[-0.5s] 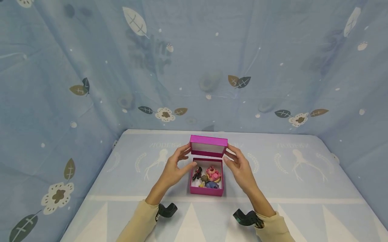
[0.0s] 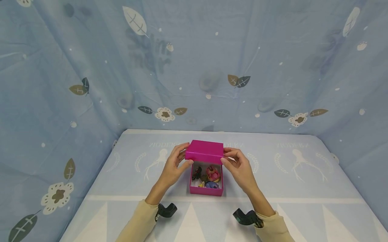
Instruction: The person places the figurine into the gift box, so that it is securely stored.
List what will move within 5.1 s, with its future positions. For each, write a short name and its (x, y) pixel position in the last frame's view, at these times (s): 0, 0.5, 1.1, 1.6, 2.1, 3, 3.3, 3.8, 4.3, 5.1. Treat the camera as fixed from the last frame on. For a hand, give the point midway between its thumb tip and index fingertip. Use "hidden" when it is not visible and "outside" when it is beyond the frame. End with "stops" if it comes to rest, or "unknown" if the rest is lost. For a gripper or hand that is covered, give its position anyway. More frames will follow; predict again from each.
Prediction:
magenta gift box lid: (205, 150) (207, 150) (208, 160) (208, 165) (207, 167) (206, 171) stops
left hand: (189, 153) (191, 155) (192, 166) (194, 174) (193, 176) (194, 179) (195, 180) stops
right hand: (222, 158) (222, 153) (222, 165) (222, 172) (220, 174) (218, 178) (218, 180) stops

